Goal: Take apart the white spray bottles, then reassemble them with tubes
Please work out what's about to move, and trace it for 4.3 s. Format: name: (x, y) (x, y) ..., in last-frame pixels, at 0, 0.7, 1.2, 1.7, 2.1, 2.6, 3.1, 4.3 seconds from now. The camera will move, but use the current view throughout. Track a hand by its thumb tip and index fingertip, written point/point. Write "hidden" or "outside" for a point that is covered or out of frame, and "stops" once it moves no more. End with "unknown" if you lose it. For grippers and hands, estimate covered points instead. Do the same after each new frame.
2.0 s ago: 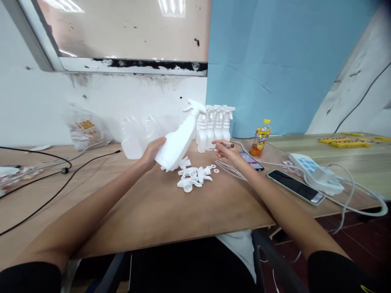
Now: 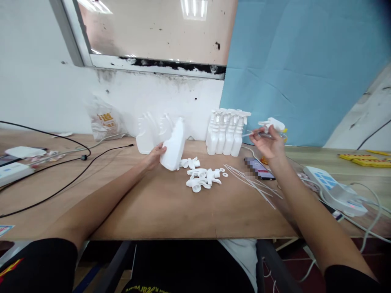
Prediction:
white plastic bottle: (173, 148) (164, 141) (166, 139) stops
white trigger spray head: (273, 125) (242, 148) (237, 149) (237, 150) (235, 151) (205, 154) (197, 154) (201, 158)
thin translucent dip tube: (249, 134) (264, 185) (259, 178) (247, 173) (238, 169) (224, 162) (213, 156) hidden
small screwdriver: (269, 136) (253, 148) (248, 151) (246, 153) (244, 153) (241, 155) (236, 157) (224, 169)
left hand: (169, 147)/(172, 143) (158, 146)/(157, 142) (164, 151)/(162, 152) (168, 155)/(165, 158) (169, 158)/(167, 158) (207, 154)/(205, 156) (198, 151)/(199, 153) (204, 154)/(205, 160)
right hand: (270, 123)/(267, 128) (239, 146)/(247, 152) (235, 148)/(236, 153) (235, 149)/(234, 150) (233, 150)/(232, 150) (209, 163)/(205, 155) (228, 151)/(219, 157) (214, 169)/(207, 163)

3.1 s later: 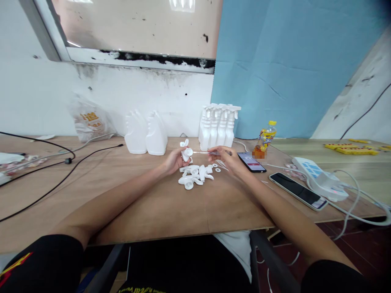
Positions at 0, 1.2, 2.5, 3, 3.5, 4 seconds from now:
white trigger spray head: (186, 151) (191, 155) (172, 175) stops
small screwdriver: (226, 152) (214, 165) (233, 149) (232, 150) (233, 149) (241, 142)
left hand: (189, 148)/(189, 150) (195, 150)/(196, 157) (184, 167)/(177, 168) (178, 175)/(180, 168) (207, 147)/(209, 132) (209, 128)/(204, 117)
right hand: (217, 146)/(209, 153) (204, 166)/(198, 160) (222, 148)/(224, 162) (225, 150)/(228, 162) (225, 148)/(229, 161) (233, 134)/(229, 147)

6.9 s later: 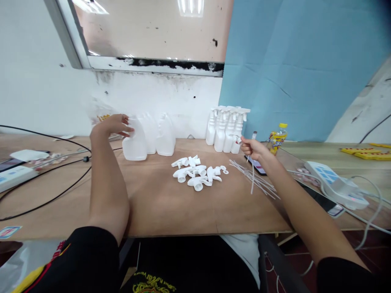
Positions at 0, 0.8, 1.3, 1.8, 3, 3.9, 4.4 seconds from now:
white plastic bottle: (135, 142) (144, 141) stops
white trigger spray head: (239, 142) (237, 147) (214, 141) (206, 151) (207, 152) (206, 148) (208, 161)
thin translucent dip tube: (252, 176) (251, 169) (233, 157) (226, 151) hidden hidden hidden
small screwdriver: (254, 138) (242, 146) (228, 146) (243, 143) (233, 153) stops
left hand: (135, 134)/(133, 124) (143, 131)/(134, 125) (212, 132)/(210, 131) (212, 138)/(211, 149) (214, 145)/(208, 152) (210, 148)/(207, 151) (213, 159)/(209, 160)
right hand: (238, 138)/(246, 143) (236, 148)/(238, 150) (219, 146)/(219, 149) (236, 133)/(225, 149) (218, 146)/(219, 153) (222, 148)/(217, 153) (222, 155)/(225, 162)

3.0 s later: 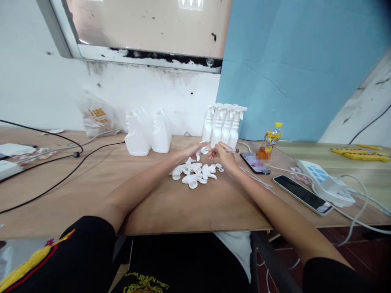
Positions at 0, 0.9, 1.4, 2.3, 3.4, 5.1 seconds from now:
white plastic bottle: hidden hidden hidden (208, 128) (204, 129) (181, 140)
white trigger spray head: (203, 149) (202, 146) (204, 158) (200, 158) hidden hidden
white trigger spray head: hidden hidden hidden hidden (207, 108) (211, 98)
small screwdriver: (229, 151) (229, 149) (227, 151) (226, 150) (230, 147) (225, 109)
left hand: (209, 142)/(203, 150) (205, 146)/(202, 148) (208, 156)/(205, 157) (209, 144)/(207, 143) (209, 134)/(207, 128) (199, 132)/(195, 125)
right hand: (213, 143)/(214, 151) (217, 145)/(213, 151) (217, 153)/(220, 160) (221, 155)/(224, 163) (220, 148)/(223, 157) (207, 103)/(209, 108)

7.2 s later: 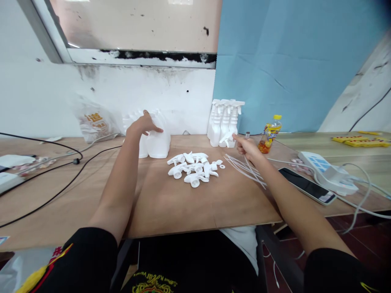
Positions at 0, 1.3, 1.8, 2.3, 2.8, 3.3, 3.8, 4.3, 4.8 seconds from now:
white trigger spray head: hidden (206, 140) (202, 142) (202, 142) (201, 143) (202, 142) (202, 143) (199, 147) (190, 153)
small screwdriver: hidden (234, 139) (234, 144) (229, 147) (230, 144) (229, 146) (225, 150) (226, 149) (229, 146)
left hand: (165, 133)/(146, 109) (209, 133)/(209, 140) (206, 133)/(204, 141) (208, 136)/(204, 143) (207, 137)/(203, 143) (207, 138)/(203, 143) (206, 137)/(202, 143) (202, 138)/(196, 141) (197, 152)/(187, 152)

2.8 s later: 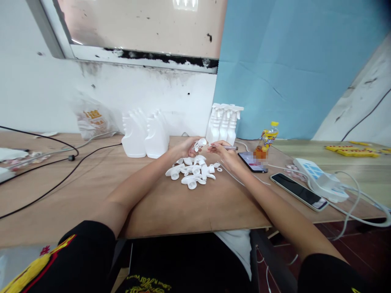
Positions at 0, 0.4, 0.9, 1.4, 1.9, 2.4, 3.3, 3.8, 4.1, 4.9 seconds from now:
white plastic bottle: hidden hidden hidden hidden (214, 134) (214, 134) (214, 134) (214, 134) (202, 135) (186, 139)
white trigger spray head: (200, 145) (201, 144) (200, 145) (198, 149) (188, 155) (187, 161) hidden hidden hidden hidden
small screwdriver: (229, 147) (227, 150) (223, 154) (224, 152) (227, 149) (229, 148) (234, 145) (237, 144) (239, 122) (227, 101)
left hand: (205, 139)/(201, 145) (206, 140)/(202, 146) (205, 140)/(201, 146) (201, 141)/(195, 143) (195, 154)/(186, 153) (195, 162)/(185, 161) (210, 146)/(210, 139) (219, 131)/(219, 121) (207, 120)/(202, 114) (203, 120)/(195, 111)
right hand: (215, 143)/(213, 146) (214, 144)/(210, 144) (211, 149)/(210, 151) (211, 147)/(208, 151) (219, 146)/(218, 154) (219, 146)/(221, 158) (226, 146)/(232, 160) (227, 142)/(231, 157) (226, 118)/(226, 124) (209, 100)/(206, 105)

